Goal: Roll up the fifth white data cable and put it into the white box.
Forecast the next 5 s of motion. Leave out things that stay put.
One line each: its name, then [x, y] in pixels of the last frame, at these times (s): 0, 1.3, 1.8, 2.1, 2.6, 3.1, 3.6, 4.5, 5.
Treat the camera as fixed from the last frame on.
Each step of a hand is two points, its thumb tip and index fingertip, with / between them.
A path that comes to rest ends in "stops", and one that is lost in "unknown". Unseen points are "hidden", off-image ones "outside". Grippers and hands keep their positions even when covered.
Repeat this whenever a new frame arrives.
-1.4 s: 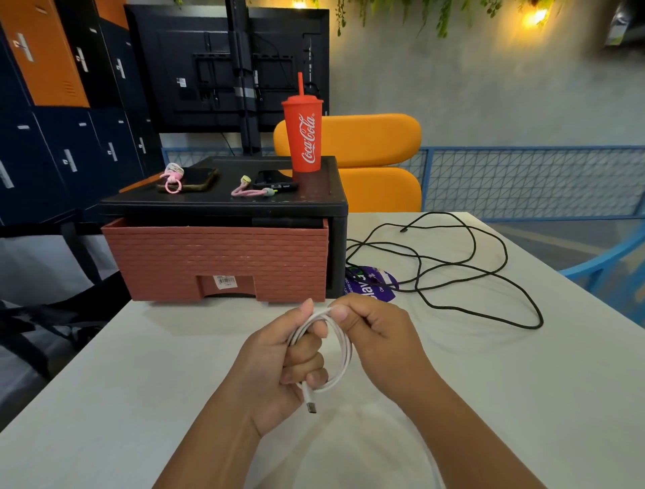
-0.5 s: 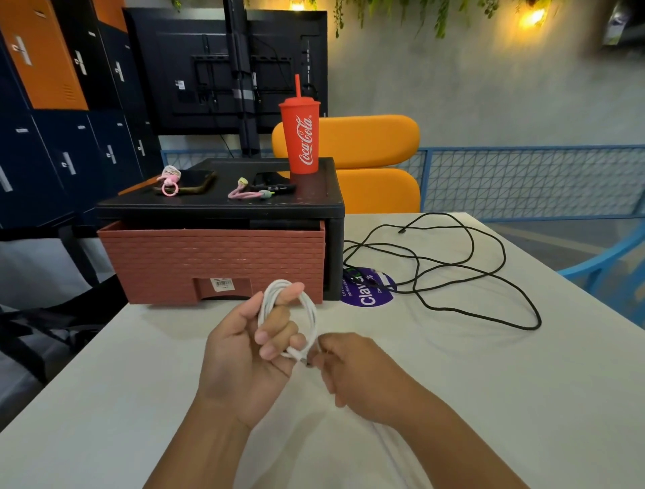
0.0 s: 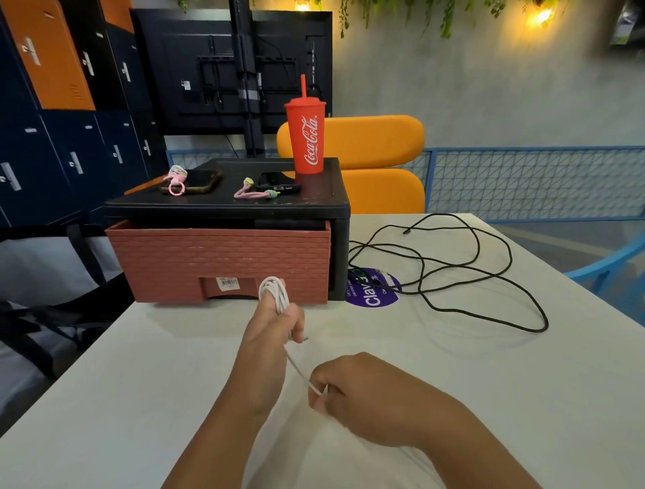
white data cable: [276, 300] [329, 352] [330, 351] [328, 344] [287, 312] [307, 323] [338, 377] [338, 349] [353, 369]
left hand: [298, 299]/[302, 315] [314, 300]/[351, 342] [322, 305]/[323, 342] [311, 293]/[310, 334] [253, 287]/[296, 280] [304, 296]/[332, 346] [315, 293]/[338, 352] [320, 308]/[327, 341] [325, 306]/[352, 363]
right hand: [313, 390]/[312, 406] [352, 299]/[346, 332] [346, 294]/[344, 324] [344, 296]/[340, 323] [345, 346]/[330, 359] [307, 371]/[315, 386] [329, 317]/[323, 340] [356, 298]/[350, 308] [366, 291]/[365, 304]

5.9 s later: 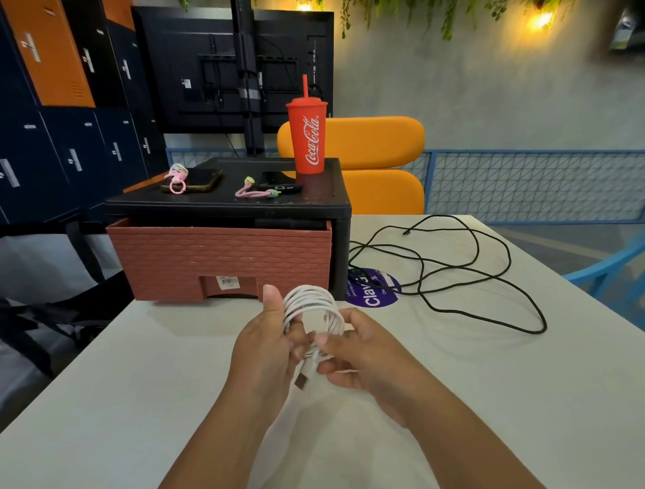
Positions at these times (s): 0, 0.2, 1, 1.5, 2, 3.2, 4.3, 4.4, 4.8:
white data cable: [312, 318] [315, 320] [332, 343] [331, 330] [330, 330] [340, 321] [398, 352] stops
left hand: [274, 283]/[306, 328] [271, 284]/[309, 326] [316, 299]/[331, 339] [303, 294]/[312, 326] [311, 294]/[330, 332] [310, 304]/[327, 311] [386, 353]/[393, 332] [386, 352]/[393, 333] [391, 355]/[396, 341]
right hand: [309, 334]/[312, 321] [305, 345]/[308, 324] [386, 283]/[382, 286] [342, 312]/[330, 305] [331, 340]/[321, 342] [358, 331]/[349, 326] [403, 336]/[384, 320] [401, 339]/[384, 319] [404, 340]/[386, 312]

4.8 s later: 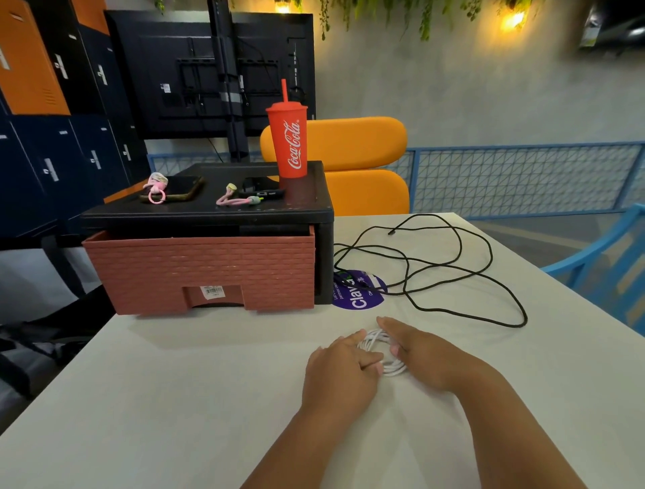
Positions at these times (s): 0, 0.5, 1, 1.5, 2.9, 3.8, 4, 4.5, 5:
red-brown plastic drawer: [206, 272] [206, 272] [206, 272] [206, 272] [207, 271] [155, 329] [128, 371] [110, 408] [110, 408]
white cardboard box with flap lid: hidden hidden hidden hidden hidden outside outside outside [131, 335]
left hand: [378, 358]/[382, 343] [384, 356]/[391, 339] [383, 352]/[385, 328] [387, 357]/[360, 308] [261, 237]/[255, 230] [241, 285]/[222, 298] [236, 331]/[195, 348] [192, 269]/[183, 273] [176, 313]/[151, 285]
right hand: [390, 341]/[372, 314] [390, 329]/[372, 315] [386, 322]/[373, 312] [375, 327]/[370, 309] [280, 212]/[289, 193] [284, 214]/[289, 197] stops

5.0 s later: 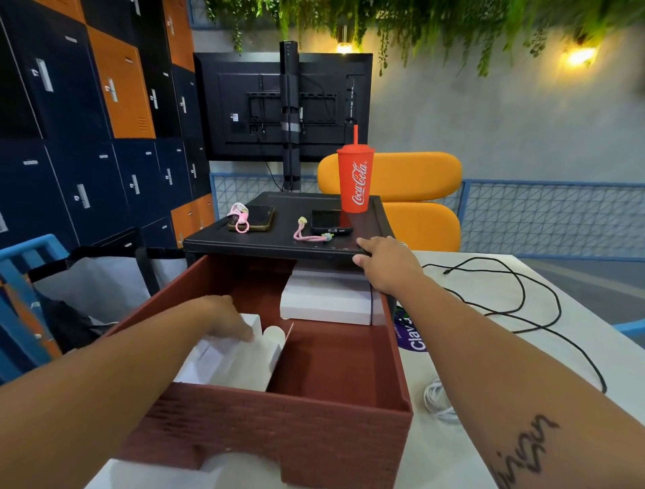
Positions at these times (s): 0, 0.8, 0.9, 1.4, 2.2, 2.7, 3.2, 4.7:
white data cable: [439, 401] [439, 401] [439, 401] [439, 401] [439, 401] [439, 401] [439, 401] [453, 404]
red-brown plastic drawer: [252, 418] [252, 418] [252, 418] [252, 418] [252, 418] [235, 423] [246, 391] [287, 317]
white cardboard box with flap lid: [230, 355] [444, 282] [541, 319] outside outside stops
left hand: [254, 335]/[230, 305] [344, 192]/[300, 212] [417, 218]/[351, 240] outside/[564, 486] [351, 408]/[335, 370] [316, 412]/[295, 405] [322, 378]/[303, 375] [417, 420]/[403, 380]
right hand: [358, 253]/[360, 237] [451, 359]/[469, 254] [548, 348]/[563, 275] outside [464, 341]/[464, 309] [361, 260]/[367, 238] [378, 248]/[366, 240] [468, 424]/[452, 388]

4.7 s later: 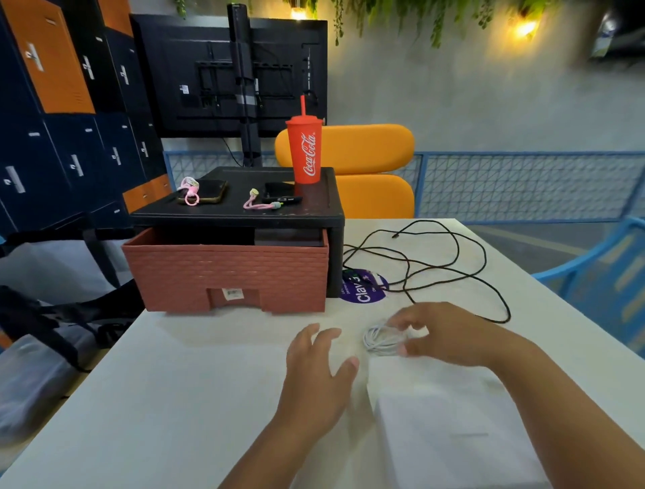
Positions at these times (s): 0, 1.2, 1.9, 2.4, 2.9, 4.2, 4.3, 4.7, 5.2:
white data cable: [385, 339] [387, 338] [388, 343] [380, 301] [356, 320] hidden hidden hidden hidden
white cardboard box with flap lid: [453, 429] [278, 313] [300, 304] [326, 323] [330, 336] [324, 328] [328, 330] [331, 324] [352, 319]
left hand: [351, 352]/[342, 323] [255, 340]/[222, 277] [271, 331]/[258, 269] [280, 344]/[281, 277] [277, 351]/[295, 286] [280, 330]/[266, 276] [283, 333]/[270, 283] [292, 335]/[275, 274] [319, 351]/[300, 281]
right hand: [392, 349]/[382, 325] [396, 312]/[404, 322] [385, 309]/[392, 318] [385, 279]/[387, 272] [354, 302]/[351, 294] [358, 308]/[362, 280] [361, 308]/[360, 283] [362, 297]/[370, 296] [305, 345]/[298, 324]

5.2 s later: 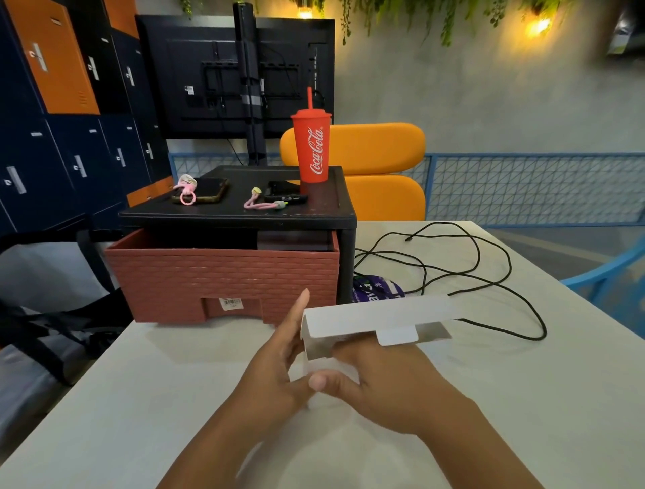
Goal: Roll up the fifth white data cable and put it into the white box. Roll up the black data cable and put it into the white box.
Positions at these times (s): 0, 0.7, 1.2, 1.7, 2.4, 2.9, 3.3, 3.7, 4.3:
black data cable: [450, 274] [450, 274] [450, 274] [450, 274] [450, 274] [459, 284] [448, 295] [455, 302] [462, 303]
white cardboard box with flap lid: [368, 338] [350, 352] [300, 340] [260, 322] [252, 319] stops
left hand: [328, 374]/[307, 291] [301, 363]/[289, 292] [247, 338]/[245, 287] [244, 332]/[213, 282] [252, 335]/[209, 320] [350, 356]/[353, 358] [334, 363]/[334, 327] [366, 365]/[381, 377] [433, 374]/[446, 372]
right hand: [313, 375]/[304, 342] [363, 329]/[361, 332] [345, 349]/[351, 307] [316, 354]/[318, 302] [385, 326]/[388, 300] [402, 342]/[391, 341] [393, 333]/[384, 339] [434, 338]/[424, 344] [409, 309]/[413, 324]

